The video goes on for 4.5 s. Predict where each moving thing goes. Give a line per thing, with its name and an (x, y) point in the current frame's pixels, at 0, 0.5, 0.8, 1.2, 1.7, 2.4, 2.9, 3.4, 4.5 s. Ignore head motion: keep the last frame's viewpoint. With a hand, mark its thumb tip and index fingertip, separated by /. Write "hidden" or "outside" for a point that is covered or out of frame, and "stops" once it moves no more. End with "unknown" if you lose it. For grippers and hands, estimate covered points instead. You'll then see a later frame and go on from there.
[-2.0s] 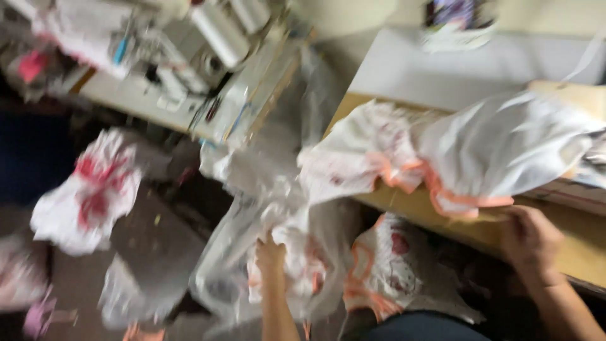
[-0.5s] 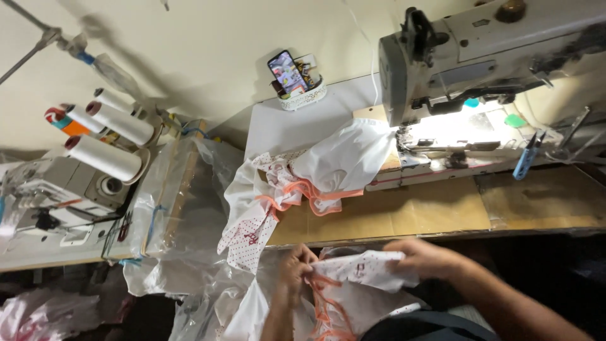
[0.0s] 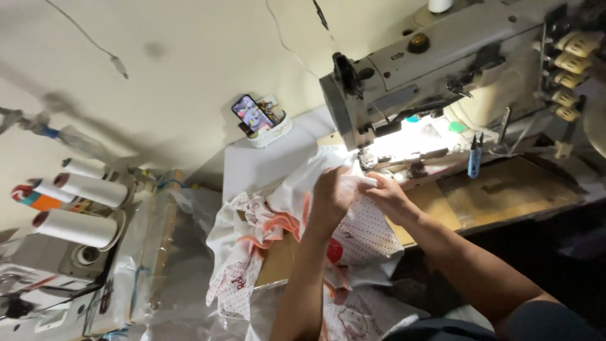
white dotted garment with orange trim: (360, 237) (365, 228) (361, 228) (369, 233) (366, 232) (383, 232) (377, 213) (352, 204) (353, 199)
left hand: (346, 188)/(343, 172) (354, 179)/(355, 160) (354, 180)/(359, 175) (355, 170)/(365, 170) (373, 191)/(366, 167) (375, 174)/(368, 163) (366, 211)/(364, 192) (312, 194)/(319, 190) (345, 234)/(354, 217)
right hand: (358, 190)/(361, 187) (365, 186)/(362, 171) (377, 190)/(374, 189) (371, 192)/(371, 202) (376, 201)/(377, 209) (383, 187)/(384, 197) (385, 189)/(387, 197) (381, 191)/(389, 202) (376, 187)/(388, 198)

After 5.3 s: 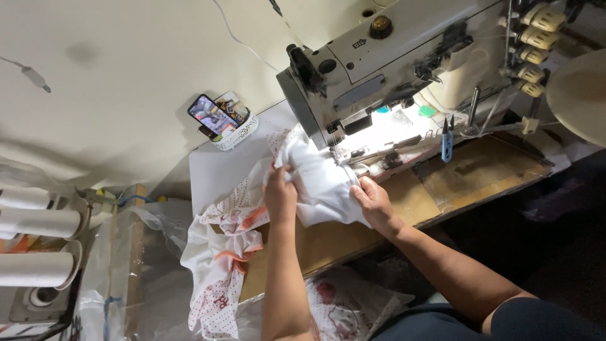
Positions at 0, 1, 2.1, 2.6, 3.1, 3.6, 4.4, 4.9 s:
white dotted garment with orange trim: (317, 180) (298, 166) stops
white dotted garment with orange trim: (341, 308) (331, 323) (329, 256) (352, 235) (350, 234) (357, 238) stops
left hand: (283, 185)/(288, 168) (323, 324)/(327, 308) (285, 207)/(279, 192) (330, 181)/(339, 178) (346, 189)/(342, 174) (352, 179)/(337, 161) (336, 176)/(332, 161) (331, 170)/(336, 168)
right hand: (353, 186)/(356, 196) (375, 295)/(375, 294) (343, 177)/(342, 173) (359, 189)/(356, 186) (353, 193)/(358, 203) (358, 183)/(357, 192) (344, 176)/(341, 160) (353, 181)/(347, 187)

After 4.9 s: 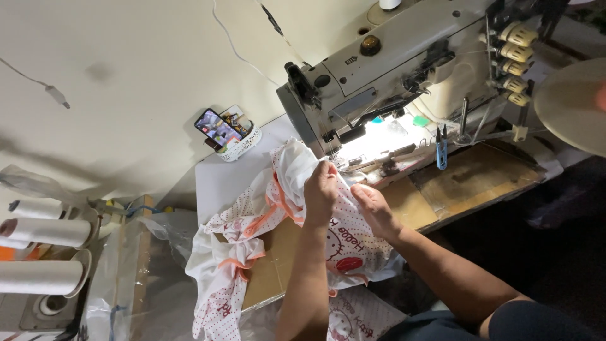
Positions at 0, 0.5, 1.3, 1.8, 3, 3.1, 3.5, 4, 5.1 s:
white dotted garment with orange trim: (355, 242) (354, 248) (361, 240) (349, 224) (323, 212) (325, 208) (324, 207) (325, 194) (292, 183)
left hand: (331, 178)/(335, 176) (347, 191)/(340, 177) (344, 185)/(342, 171) (335, 224)/(337, 209) (336, 260)/(334, 261) (338, 251)/(340, 242) (330, 241)/(335, 226) (308, 215)/(314, 198) (297, 198)/(291, 182)
right hand: (352, 189)/(346, 195) (350, 204)/(352, 211) (354, 189)/(356, 197) (354, 193)/(351, 198) (354, 196)/(366, 205) (353, 194)/(365, 204) (353, 192)/(363, 201) (351, 192)/(356, 200) (349, 227)/(349, 237)

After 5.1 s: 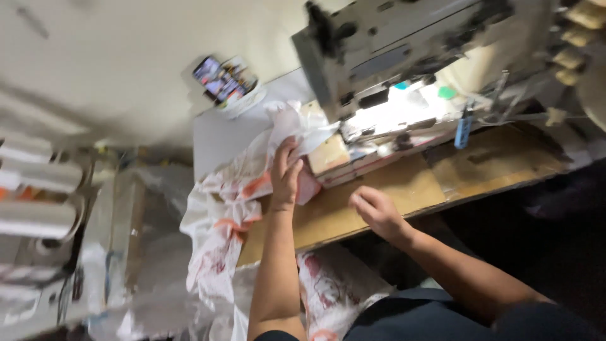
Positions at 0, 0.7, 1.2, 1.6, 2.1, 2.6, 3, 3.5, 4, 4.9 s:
white dotted garment with orange trim: (336, 289) (330, 289) (322, 293) (332, 297) (328, 226) (353, 226) (354, 219) (356, 220) (340, 221) (363, 220)
left hand: (301, 163)/(296, 145) (327, 307)/(326, 307) (338, 297)/(335, 302) (296, 309)/(289, 303) (281, 186)/(284, 187) (335, 161)/(340, 133) (337, 156)/(343, 154) (344, 149)/(349, 152) (358, 175)/(349, 150) (356, 160)/(350, 142)
right hand: (353, 198)/(352, 208) (356, 317)/(350, 307) (353, 315)/(351, 302) (364, 268)/(362, 270) (358, 172)/(352, 177) (340, 172)/(334, 152) (364, 171)/(366, 159) (358, 170)/(360, 180) stops

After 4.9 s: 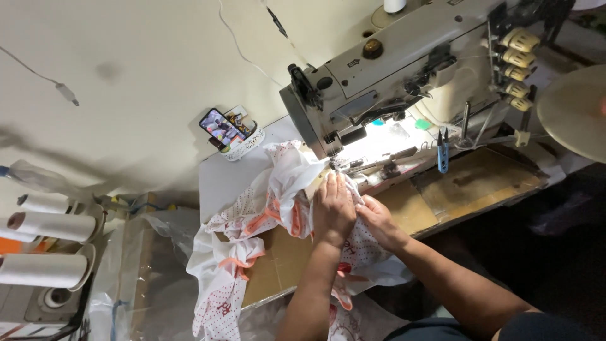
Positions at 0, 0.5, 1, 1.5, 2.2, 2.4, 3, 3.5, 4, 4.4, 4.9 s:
white dotted garment with orange trim: (358, 244) (357, 237) (356, 242) (367, 247) (351, 261) (361, 253) (342, 229) (340, 243) (353, 248) (345, 249) (357, 245)
left hand: (348, 190)/(341, 173) (333, 188)/(334, 174) (332, 192)/(342, 187) (358, 248)/(346, 242) (355, 259)/(344, 255) (329, 262)/(329, 255) (308, 202)/(303, 183) (333, 188)/(338, 184) (337, 182)/(348, 180) (354, 198)/(344, 178) (354, 191)/(345, 172)
right hand: (352, 202)/(353, 211) (346, 190)/(343, 182) (360, 196)/(356, 191) (354, 205)/(353, 205) (336, 212)/(334, 216) (366, 183)/(375, 192) (347, 173)/(341, 162) (358, 197)/(357, 192) (356, 196)/(356, 205) (356, 207)/(356, 213) (358, 206)/(361, 218)

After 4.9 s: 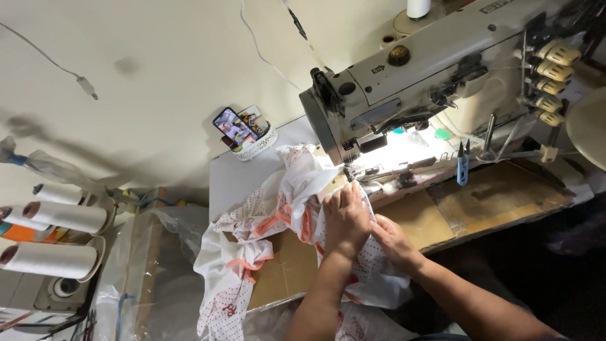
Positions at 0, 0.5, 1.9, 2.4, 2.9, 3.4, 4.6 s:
white dotted garment with orange trim: (365, 258) (372, 259) (341, 232) (334, 221) (340, 228) (338, 218) (313, 189)
left hand: (364, 203)/(356, 183) (363, 197)/(353, 183) (296, 219)/(306, 208) (305, 207)/(306, 191) (336, 290)/(350, 265) (322, 261)/(331, 235) (331, 193)/(333, 182)
right hand: (367, 218)/(370, 231) (369, 207)/(367, 216) (368, 206)/(372, 217) (368, 203)/(372, 213) (368, 207)/(379, 219) (369, 205)/(379, 216) (369, 205)/(368, 214)

